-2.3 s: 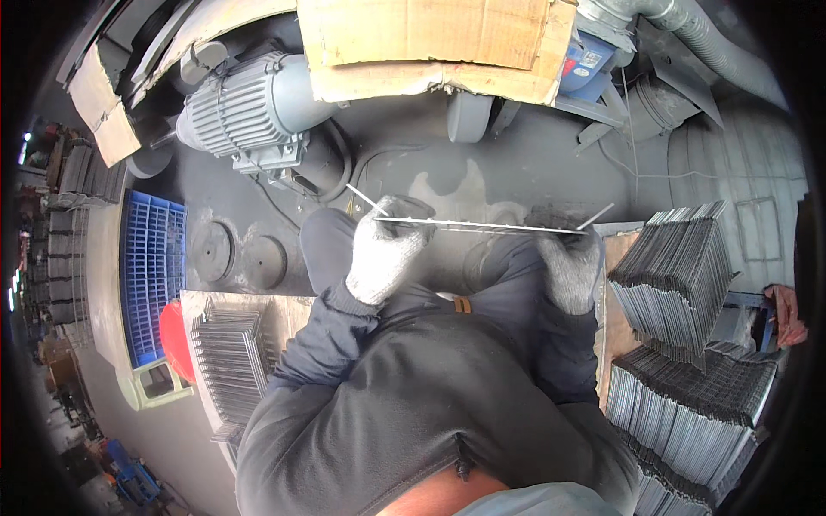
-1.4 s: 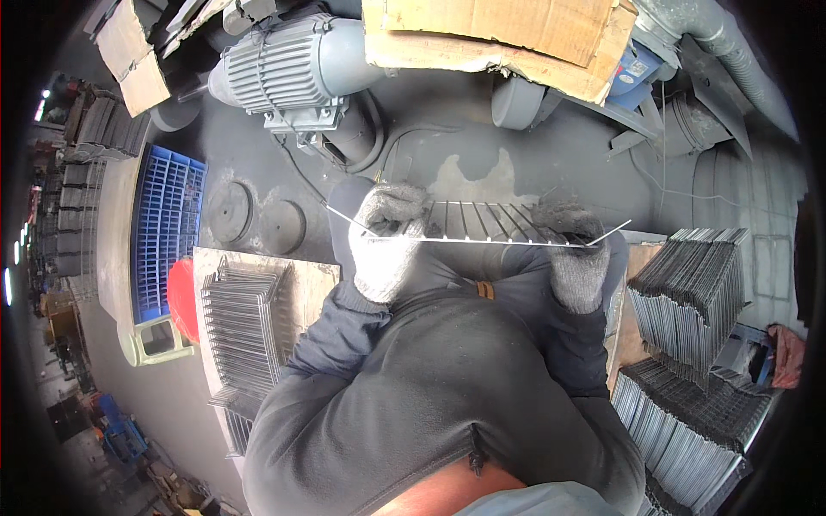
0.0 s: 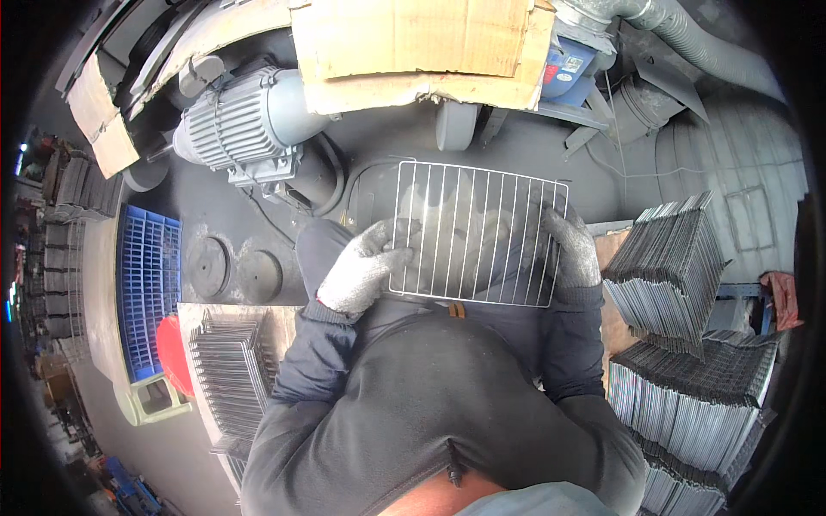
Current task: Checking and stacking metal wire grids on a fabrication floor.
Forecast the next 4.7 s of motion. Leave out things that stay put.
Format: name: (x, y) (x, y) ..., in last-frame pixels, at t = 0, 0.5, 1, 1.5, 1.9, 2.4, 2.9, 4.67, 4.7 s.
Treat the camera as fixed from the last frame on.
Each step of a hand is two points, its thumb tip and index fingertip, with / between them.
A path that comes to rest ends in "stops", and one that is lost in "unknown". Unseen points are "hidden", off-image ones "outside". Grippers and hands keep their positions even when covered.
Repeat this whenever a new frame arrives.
metal wire grid: (478, 233) (457, 209) (499, 237) (715, 278) (709, 273) (704, 272) stops
metal wire grid: hidden hidden hidden hidden hidden (218, 382) (327, 283) (468, 201) (454, 202)
left hand: (408, 255)/(417, 229) (392, 214)/(404, 208) (400, 267)/(400, 227) (190, 351)/(178, 340) (181, 363)/(170, 353) (171, 364)/(159, 354) (313, 231)/(298, 217) (442, 192)/(432, 200) (424, 192)/(418, 201)
right hand: (550, 218)/(537, 200) (517, 192)/(503, 186) (581, 239)/(574, 215) (720, 310)/(736, 283) (704, 318)/(720, 292) (699, 309)/(710, 295) (448, 256)/(471, 204) (511, 188)/(507, 187) (499, 188)/(495, 189)

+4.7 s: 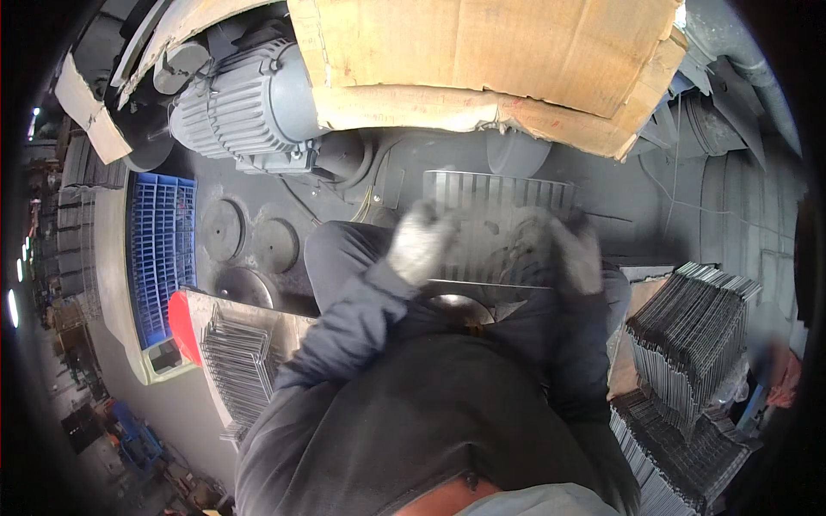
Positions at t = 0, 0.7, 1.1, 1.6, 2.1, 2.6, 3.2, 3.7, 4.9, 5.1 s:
metal wire grid: (496, 228) (454, 224) (545, 246) (405, 260) (537, 213) (522, 238) (529, 235) (528, 237) (573, 263) (615, 272)
left hand: (463, 213)/(454, 219) (402, 209)/(411, 204) (497, 216)/(506, 218) (357, 291)/(340, 276) (459, 261)/(402, 220) (482, 226)/(475, 227) (489, 217)/(475, 219) (484, 216)/(476, 220) (541, 236)/(543, 228) (452, 257)/(454, 225)
right hand: (549, 220)/(544, 216) (515, 213)/(506, 202) (596, 234)/(590, 216) (479, 257)/(513, 218) (579, 280)/(572, 263) (578, 242)/(588, 222) (566, 237)/(567, 232) (565, 240)/(564, 238) (627, 281)/(625, 261) (680, 339)/(693, 317)

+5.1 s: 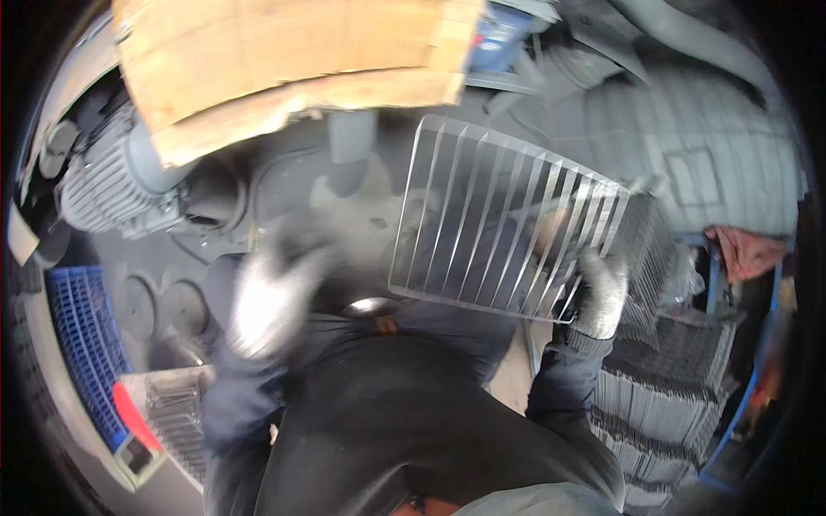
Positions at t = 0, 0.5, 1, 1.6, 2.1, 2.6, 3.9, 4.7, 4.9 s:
metal wire grid: (503, 219) (675, 247) (658, 247) (654, 248) stops
metal wire grid: hidden hidden (190, 448) (156, 426) (166, 410) (286, 320) (336, 227) (387, 217) (373, 218)
left hand: (314, 256)/(309, 225) (158, 447)/(145, 449) (139, 460)/(129, 456) (106, 437)/(99, 428) (102, 403)/(94, 388) (272, 295)/(271, 259) (291, 224)/(289, 229) (336, 214)/(344, 210) (327, 216)/(332, 209)
right hand: (591, 251)/(598, 226) (685, 295)/(696, 281) (650, 295)/(664, 281) (660, 301)/(671, 267) (653, 310)/(667, 281) (443, 264)/(462, 243) (384, 184)/(385, 174) (449, 186)/(441, 170) (435, 178)/(424, 167)

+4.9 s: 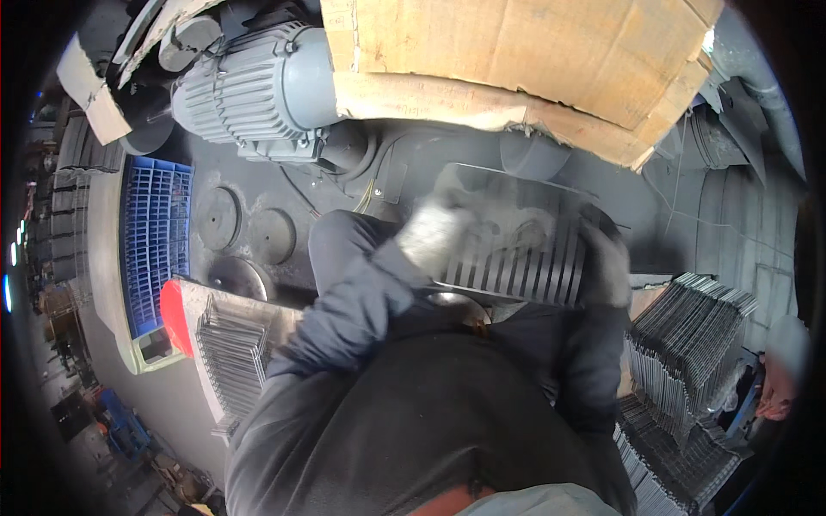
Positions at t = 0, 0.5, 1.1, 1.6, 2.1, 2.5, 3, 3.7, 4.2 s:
metal wire grid: (516, 235) (452, 273) (509, 244) (481, 229) (476, 229) (511, 233) (534, 244) (459, 277) (497, 283)
left hand: (475, 215)/(480, 209) (418, 301)/(400, 273) (462, 251)/(458, 257) (445, 210)/(439, 213) (442, 206)/(435, 211) (476, 218)/(476, 214) (496, 222)/(497, 214) (391, 283)/(383, 276) (447, 275)/(421, 256)
right hand: (585, 222)/(577, 205) (482, 267)/(502, 221) (584, 269)/(609, 249) (530, 218)/(530, 215) (527, 218)/(531, 211) (567, 230)/(566, 212) (594, 241)/(592, 225) (513, 289)/(534, 255) (539, 309)/(555, 294)

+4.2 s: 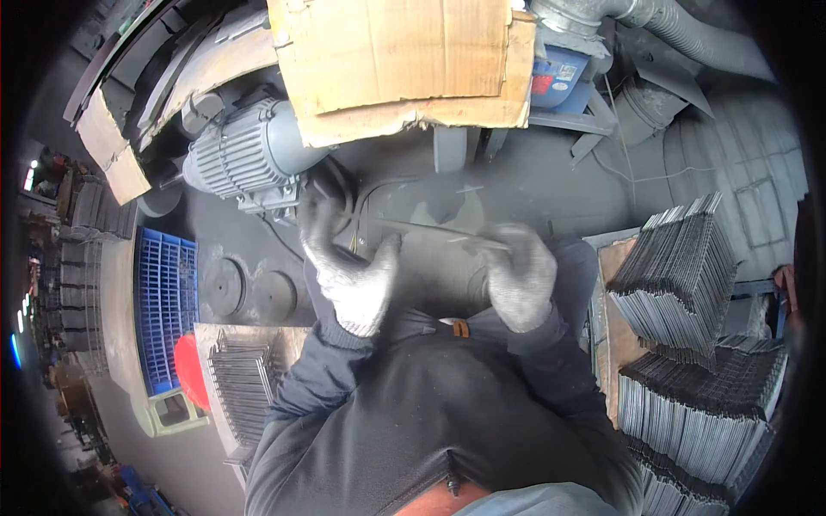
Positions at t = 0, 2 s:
metal wire grid: (432, 239) (495, 213)
left hand: (389, 237)/(356, 210) (444, 198)/(450, 194)
right hand: (477, 253)/(481, 233) (546, 188)/(537, 181)

